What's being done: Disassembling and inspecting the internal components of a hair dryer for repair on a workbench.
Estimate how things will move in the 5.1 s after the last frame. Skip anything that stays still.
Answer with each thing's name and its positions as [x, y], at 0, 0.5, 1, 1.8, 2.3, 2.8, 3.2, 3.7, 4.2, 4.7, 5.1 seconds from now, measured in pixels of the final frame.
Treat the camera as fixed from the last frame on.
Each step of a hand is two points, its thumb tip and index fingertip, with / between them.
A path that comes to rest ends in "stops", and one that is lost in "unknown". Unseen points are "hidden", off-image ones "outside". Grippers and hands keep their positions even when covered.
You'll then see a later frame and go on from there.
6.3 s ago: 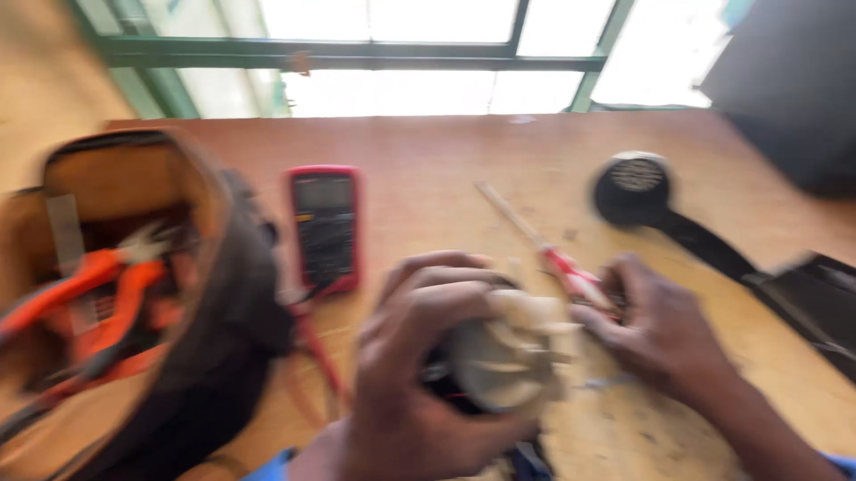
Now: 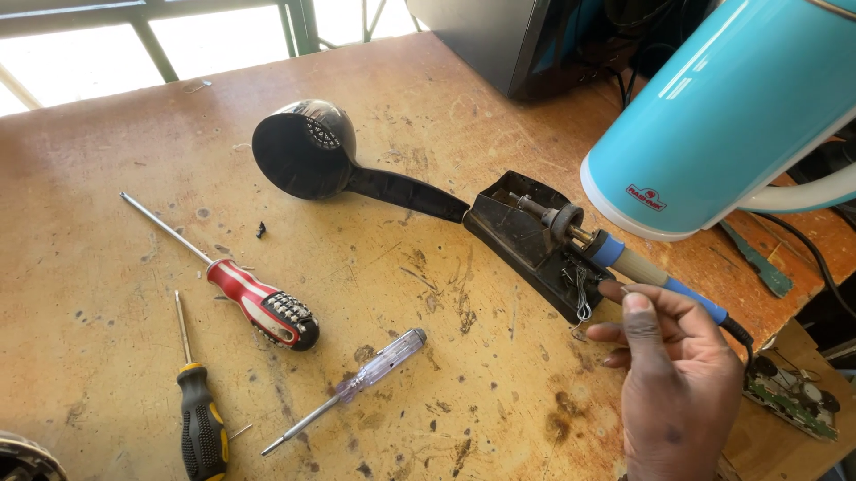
small silver screw: hidden [661, 286] [536, 321] outside outside [38, 414] [171, 432] [268, 446] hidden hidden hidden
right hand: [632, 294]/[623, 292] [680, 290]/[670, 298] [538, 346]/[540, 310] outside outside [288, 293]/[291, 288] [326, 441]/[268, 444] [311, 446]/[284, 432] outside outside/[241, 479] [241, 474]/[258, 470]

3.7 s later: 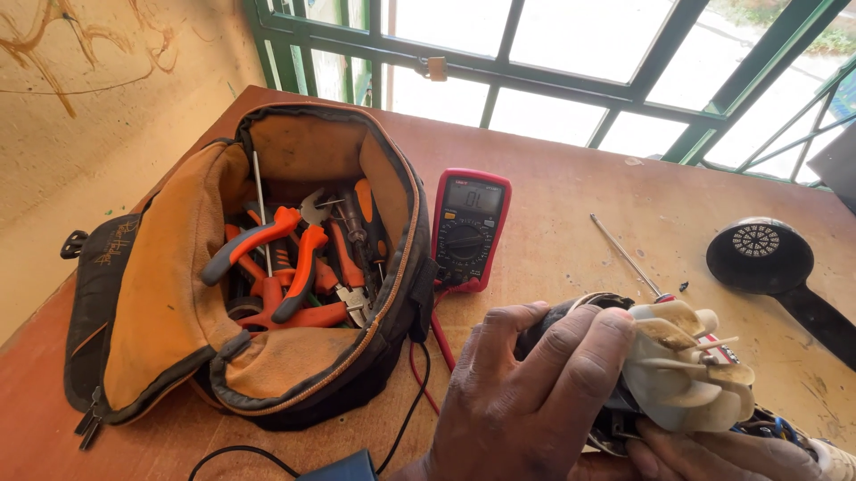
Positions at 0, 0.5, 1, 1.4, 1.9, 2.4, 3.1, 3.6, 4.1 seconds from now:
opened hair dryer body with cream fan: [642, 381] [636, 381] [635, 387] [636, 383] [641, 375] [646, 377] [644, 376] [646, 354] [627, 378]
left hand: [652, 422]/[620, 319] [666, 450]/[615, 312] [644, 452]/[627, 329] [636, 424]/[642, 336] [641, 431]/[624, 325] [651, 433]/[625, 317] [653, 431]/[624, 313] [670, 399]/[611, 288] [613, 451]/[575, 329]
right hand: [666, 461]/[653, 435] [646, 438]/[643, 423] [669, 447]/[657, 448] [682, 446]/[665, 451] [651, 451]/[640, 432] [660, 452]/[648, 420] [644, 451]/[638, 416] [640, 413]/[647, 377] [570, 447]/[613, 405]

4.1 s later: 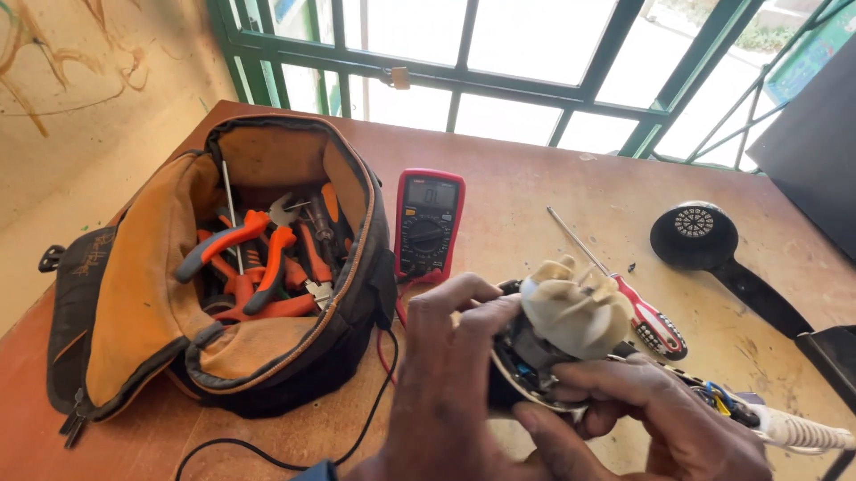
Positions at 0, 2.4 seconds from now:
opened hair dryer body with cream fan: [562, 345] [541, 341]
left hand: [545, 401]/[515, 305] [484, 383]/[516, 290]
right hand: [523, 411]/[555, 371] [590, 404]/[607, 436]

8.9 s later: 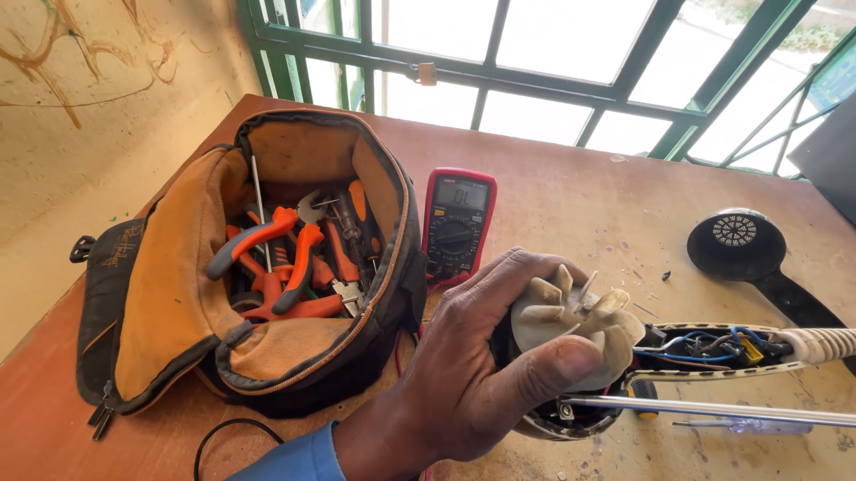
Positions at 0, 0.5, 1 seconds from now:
opened hair dryer body with cream fan: [582, 354] [583, 356] [641, 381]
left hand: [584, 345]/[582, 295] [583, 347]/[585, 297] [620, 462]/[625, 308]

